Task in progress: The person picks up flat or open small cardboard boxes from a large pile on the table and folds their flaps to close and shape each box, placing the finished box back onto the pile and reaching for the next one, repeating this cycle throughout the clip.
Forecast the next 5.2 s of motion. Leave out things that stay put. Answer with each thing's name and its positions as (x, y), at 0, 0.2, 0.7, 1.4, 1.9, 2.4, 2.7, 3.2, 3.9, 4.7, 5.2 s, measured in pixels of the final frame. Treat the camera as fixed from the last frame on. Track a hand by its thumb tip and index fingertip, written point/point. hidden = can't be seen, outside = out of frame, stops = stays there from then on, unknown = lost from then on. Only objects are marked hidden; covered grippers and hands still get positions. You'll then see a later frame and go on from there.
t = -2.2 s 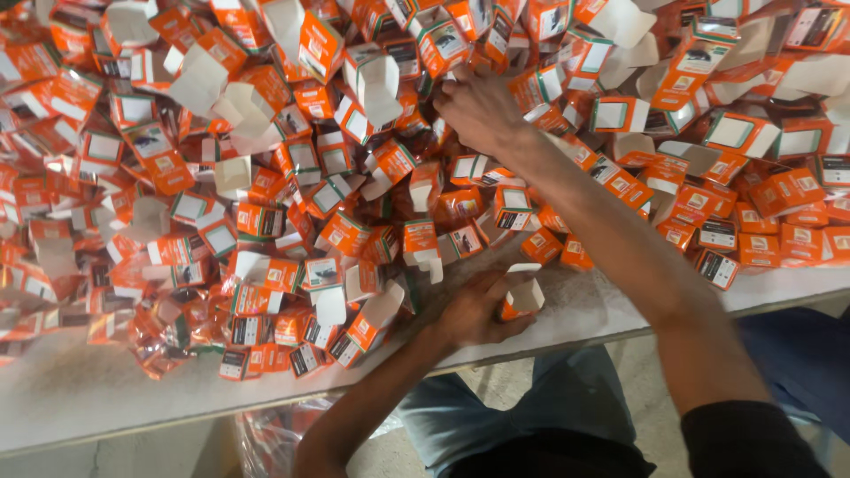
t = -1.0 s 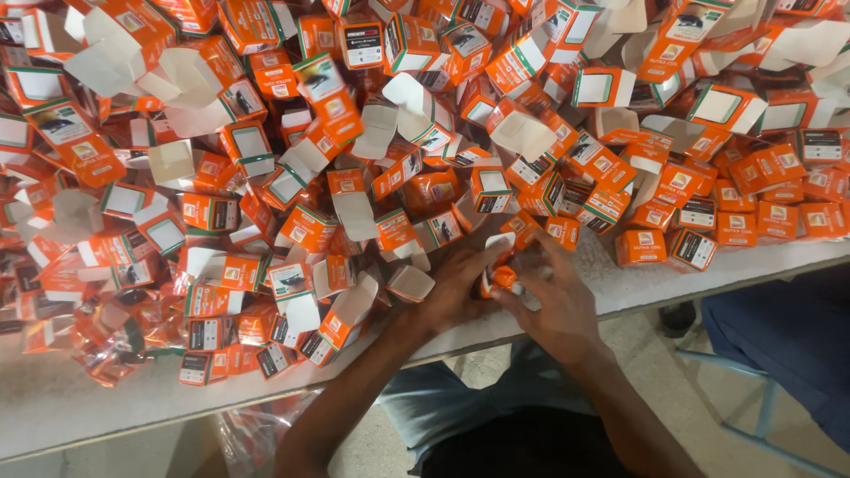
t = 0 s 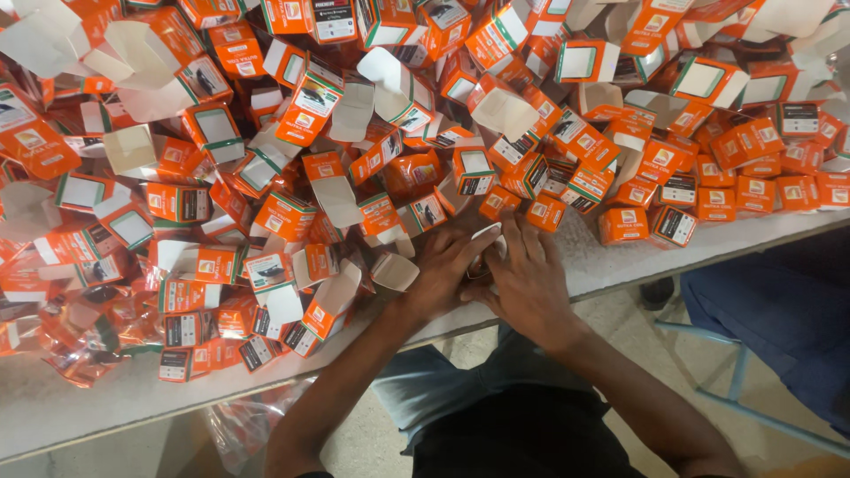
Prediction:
small orange cardboard box: (481, 259) (473, 250) (472, 257) (476, 248) (475, 263) (477, 257) (478, 253) (481, 253) (507, 208) (535, 245) (535, 245)
small orange cardboard box: (393, 272) (393, 272) (393, 272) (393, 272) (393, 272) (393, 272) (393, 272) (393, 272) (445, 290) (449, 313) (456, 272)
left hand: (479, 290)/(490, 229) (476, 287)/(480, 219) (470, 287)/(471, 229) (475, 273)/(476, 239) (466, 276)/(466, 265) (470, 281)/(475, 260) (474, 279)/(472, 262) (468, 284)/(475, 268) (450, 294)/(438, 252) (484, 297)/(453, 257) (486, 281)/(452, 243)
right hand: (467, 295)/(488, 242) (458, 290)/(479, 238) (459, 289)/(473, 251) (482, 276)/(483, 246) (487, 279)/(495, 276) (488, 272)/(489, 262) (492, 269)/(491, 260) (486, 277)/(494, 269) (483, 191)/(481, 176) (421, 99)/(424, 79) (535, 226)/(541, 184)

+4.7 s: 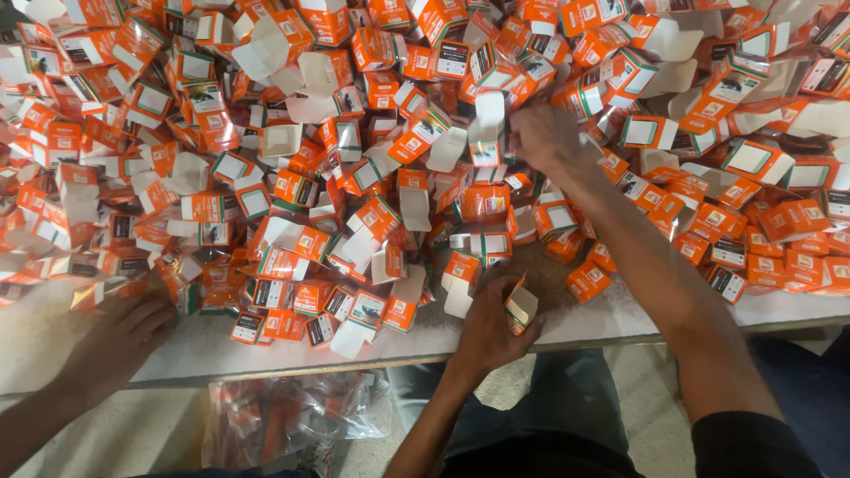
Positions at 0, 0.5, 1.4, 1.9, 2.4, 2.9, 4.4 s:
small orange cardboard box: (519, 308) (528, 279) stops
orange plastic packet: hidden (584, 250) (529, 295) (529, 292) (521, 287) hidden hidden
left hand: (539, 320)/(515, 280) (541, 309)/(514, 270) (532, 316)/(518, 277) (532, 319)/(522, 273) (518, 305)/(510, 277) (507, 311)/(519, 289) (518, 308)/(515, 294)
right hand: (508, 145)/(513, 130) (600, 255)/(611, 216) (522, 323)/(524, 291) (507, 338)/(527, 285) (529, 314)/(538, 282) (525, 313)/(525, 286) (539, 299)/(534, 285)

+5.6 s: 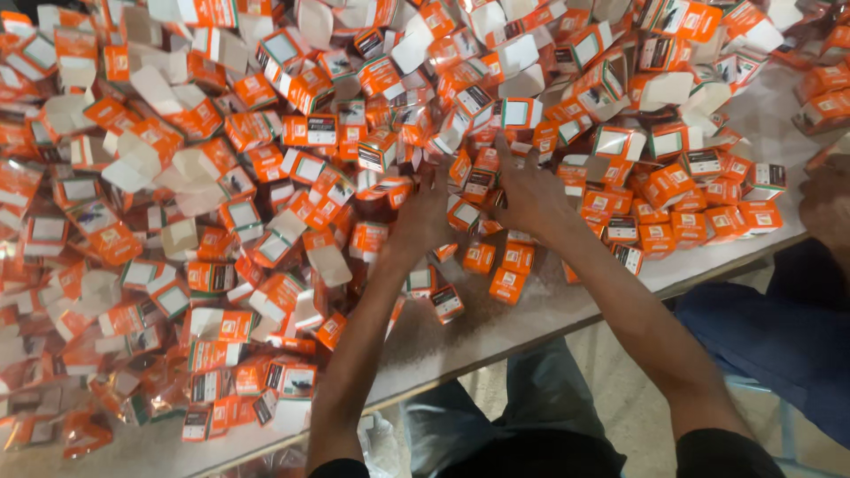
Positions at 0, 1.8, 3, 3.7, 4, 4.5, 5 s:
small orange cardboard box: (507, 285) (507, 285) (596, 240) (597, 236) (595, 237) stops
small orange cardboard box: hidden hidden hidden hidden (462, 354) (460, 310) (468, 325)
closed orange cardboard box: (518, 256) (518, 256) (598, 223) (578, 206) (582, 208) stops
closed orange cardboard box: (479, 258) (479, 258) (568, 239) (567, 233) (563, 233) stops
left hand: (471, 244)/(441, 158) (446, 75)/(454, 50) (587, 262)/(574, 212) (525, 312)/(523, 297) (480, 339)/(476, 331) (479, 330)/(451, 292) (477, 338)/(456, 301)
right hand: (487, 218)/(507, 129) (513, 104)/(500, 78) (594, 263)/(574, 240) (578, 233)/(585, 199) (560, 214)/(574, 183) (490, 300)/(488, 296) (410, 232)/(410, 222)

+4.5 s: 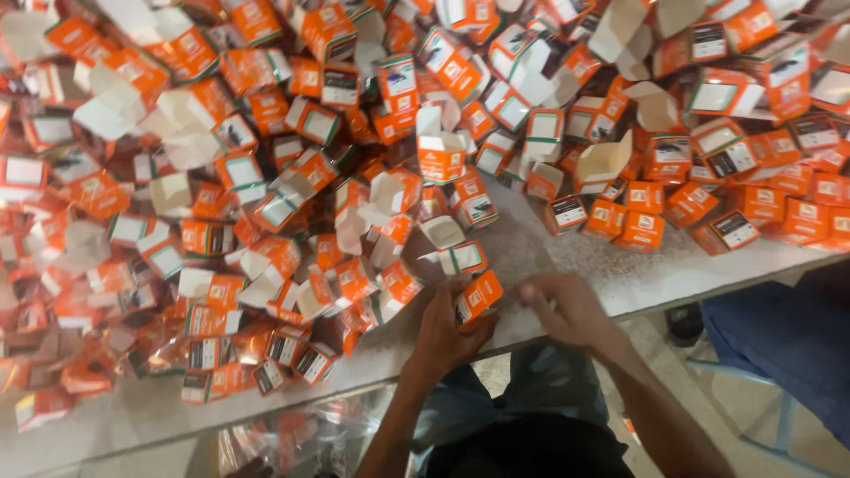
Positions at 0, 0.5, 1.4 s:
small orange cardboard box: (478, 296) (486, 312) (506, 291)
orange plastic packet: hidden (428, 204) (528, 287)
left hand: (498, 319)/(470, 275) (494, 327)/(475, 286) (518, 313)/(495, 276)
right hand: (514, 290)/(511, 284) (429, 204)/(430, 192) (538, 300)/(546, 279)

